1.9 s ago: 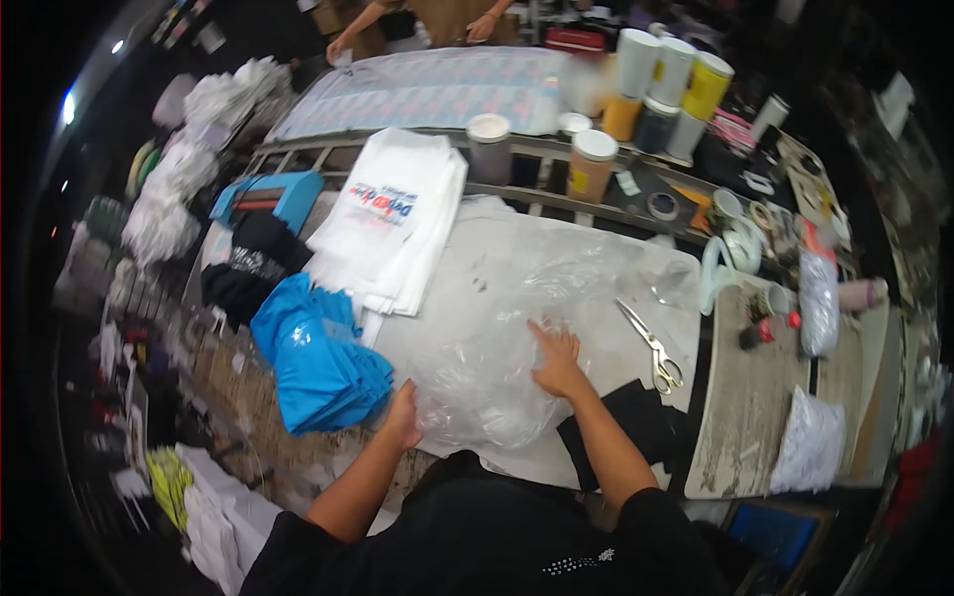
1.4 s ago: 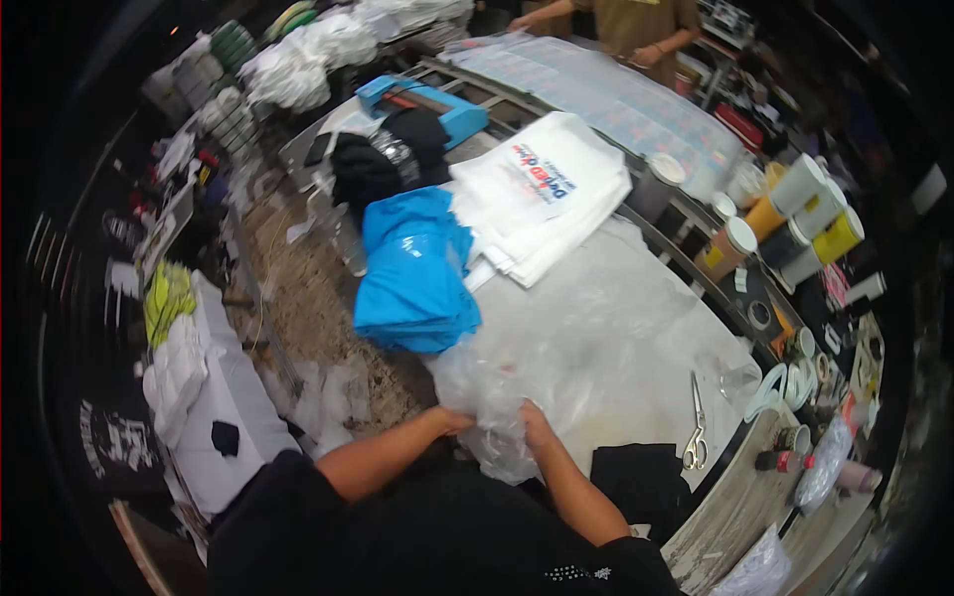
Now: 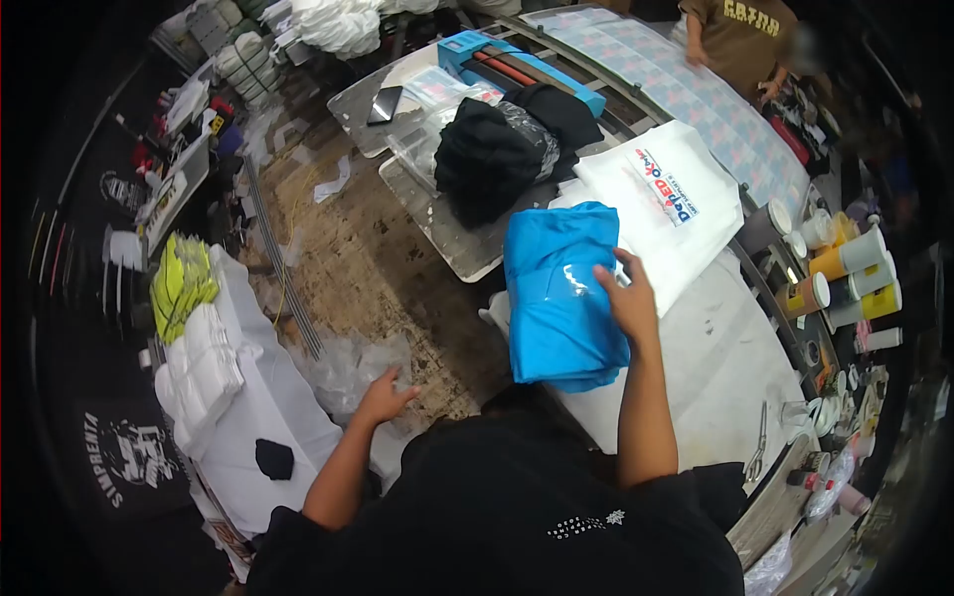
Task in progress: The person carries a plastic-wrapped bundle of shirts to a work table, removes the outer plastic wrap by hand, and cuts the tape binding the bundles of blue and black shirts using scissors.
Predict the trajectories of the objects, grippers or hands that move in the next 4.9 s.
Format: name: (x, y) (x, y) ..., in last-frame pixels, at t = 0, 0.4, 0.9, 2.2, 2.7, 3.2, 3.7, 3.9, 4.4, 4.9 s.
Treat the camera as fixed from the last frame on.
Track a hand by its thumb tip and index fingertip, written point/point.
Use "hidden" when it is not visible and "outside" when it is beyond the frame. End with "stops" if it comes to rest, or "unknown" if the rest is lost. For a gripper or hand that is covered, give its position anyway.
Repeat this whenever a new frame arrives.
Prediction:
bundle of blue shirts: (565, 295) (556, 301) (629, 333) (625, 371) (627, 369) stops
large metal scissors: (760, 443) (760, 443) (760, 443) (760, 443) (765, 440) (735, 467) (604, 415) (588, 407) (584, 396) (588, 391)
left hand: (416, 386)/(398, 360) (523, 269)/(523, 278) (604, 273)/(620, 302) (658, 354)/(659, 342) (652, 361)/(669, 347) (631, 363)/(670, 345) (627, 359)/(658, 334) (625, 353)/(652, 329) (621, 347)/(646, 323) (620, 348)/(645, 324)
right hand: (594, 274)/(608, 254) (612, 287)/(600, 288) (685, 360)/(702, 362) (757, 465)/(760, 461) (757, 463)/(760, 459) (707, 480)/(708, 473) (591, 448)/(569, 436) (573, 444)/(549, 435) (569, 431)/(547, 421) unknown

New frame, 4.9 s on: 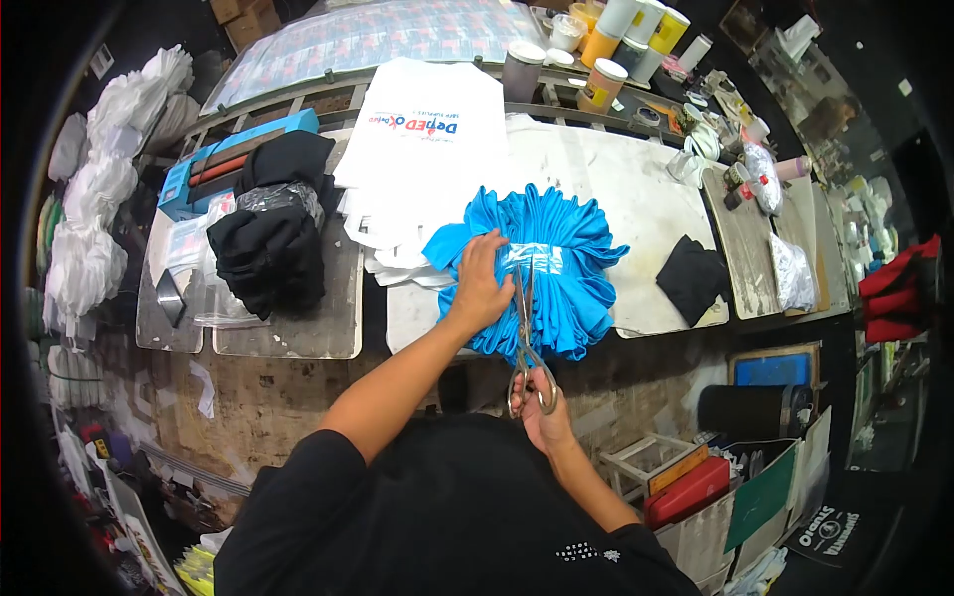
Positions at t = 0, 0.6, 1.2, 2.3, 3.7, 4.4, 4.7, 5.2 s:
bundle of blue shirts: (532, 271) (532, 270) (531, 269) (524, 275) (587, 253) (623, 190) stops
large metal scissors: (521, 333) (519, 324) (520, 308) (679, 260) (680, 212) hidden hidden hidden
bundle of black shirts: (273, 226) (273, 226) (273, 226) (273, 226) (273, 226) (273, 226) (286, 215) (355, 229)
left hand: (506, 274)/(504, 238) (507, 275)/(506, 240) (508, 277)/(508, 240) (433, 248)/(433, 241) (632, 256)/(603, 216) (493, 192)/(462, 172) (248, 166)/(199, 167) (414, 264)/(364, 220)

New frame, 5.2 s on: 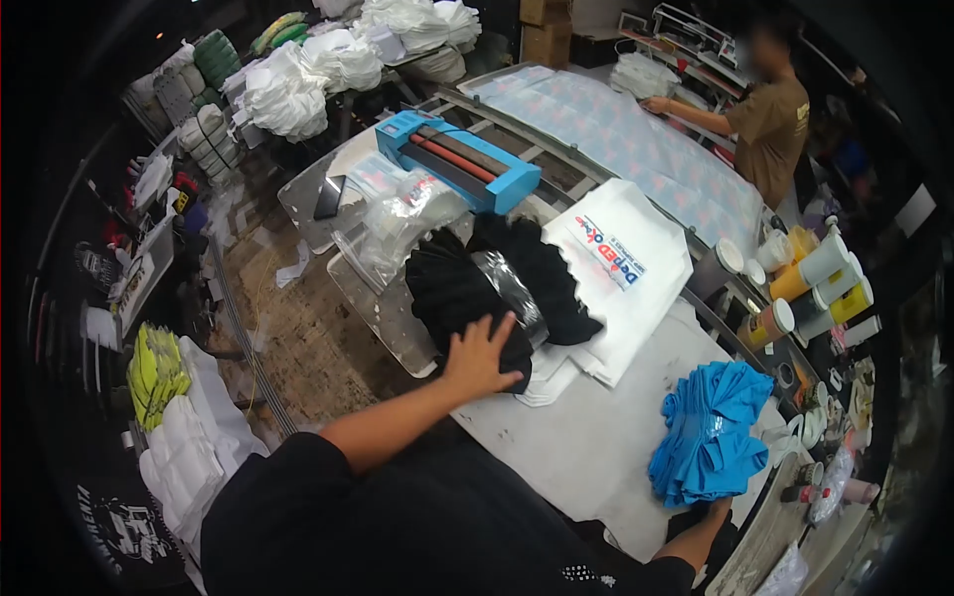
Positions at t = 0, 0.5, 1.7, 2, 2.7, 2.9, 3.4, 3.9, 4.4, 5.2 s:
large metal scissors: hidden hidden (625, 435) (464, 371) (462, 349) (461, 347) (464, 334) (467, 327) (466, 326) (557, 429)
left hand: (513, 366)/(507, 306) (496, 294)/(497, 270) (478, 307)/(488, 295) (474, 303)/(482, 293) (467, 297)/(475, 289) (468, 298)/(477, 290) (468, 301)/(477, 293) (468, 300)/(475, 293) (468, 301)/(476, 293) (458, 264)/(467, 249)
right hand: (715, 471)/(720, 470) (696, 488)/(707, 489) (556, 446)/(576, 441) (439, 388)/(432, 384) (436, 357)/(425, 358) (435, 354)/(427, 354) (441, 344)/(426, 343) (442, 330)/(434, 332) (437, 327)/(431, 335) (535, 445)/(516, 428)

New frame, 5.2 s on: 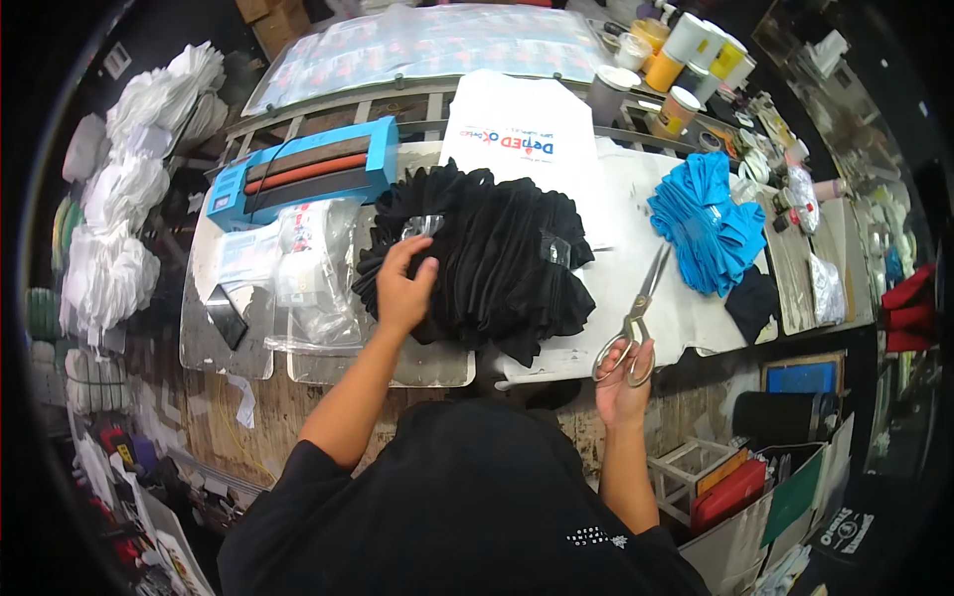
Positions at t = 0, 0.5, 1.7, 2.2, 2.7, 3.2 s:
large metal scissors: (638, 313) (580, 310) (685, 338) (769, 294) (744, 236) (737, 224)
bundle of black shirts: (474, 261) (475, 257) (491, 264) (489, 253) (511, 243) (527, 244)
left hand: (430, 258)/(424, 237) (425, 235)/(416, 225) (356, 214)/(350, 201) (597, 300)/(599, 268) (570, 272)/(558, 249) (625, 320)/(608, 290)
right hand: (652, 339)/(623, 342) (589, 335)/(572, 345) (678, 333)/(672, 341) (760, 296)/(758, 297) (741, 240)/(739, 245) (757, 280)/(769, 279)

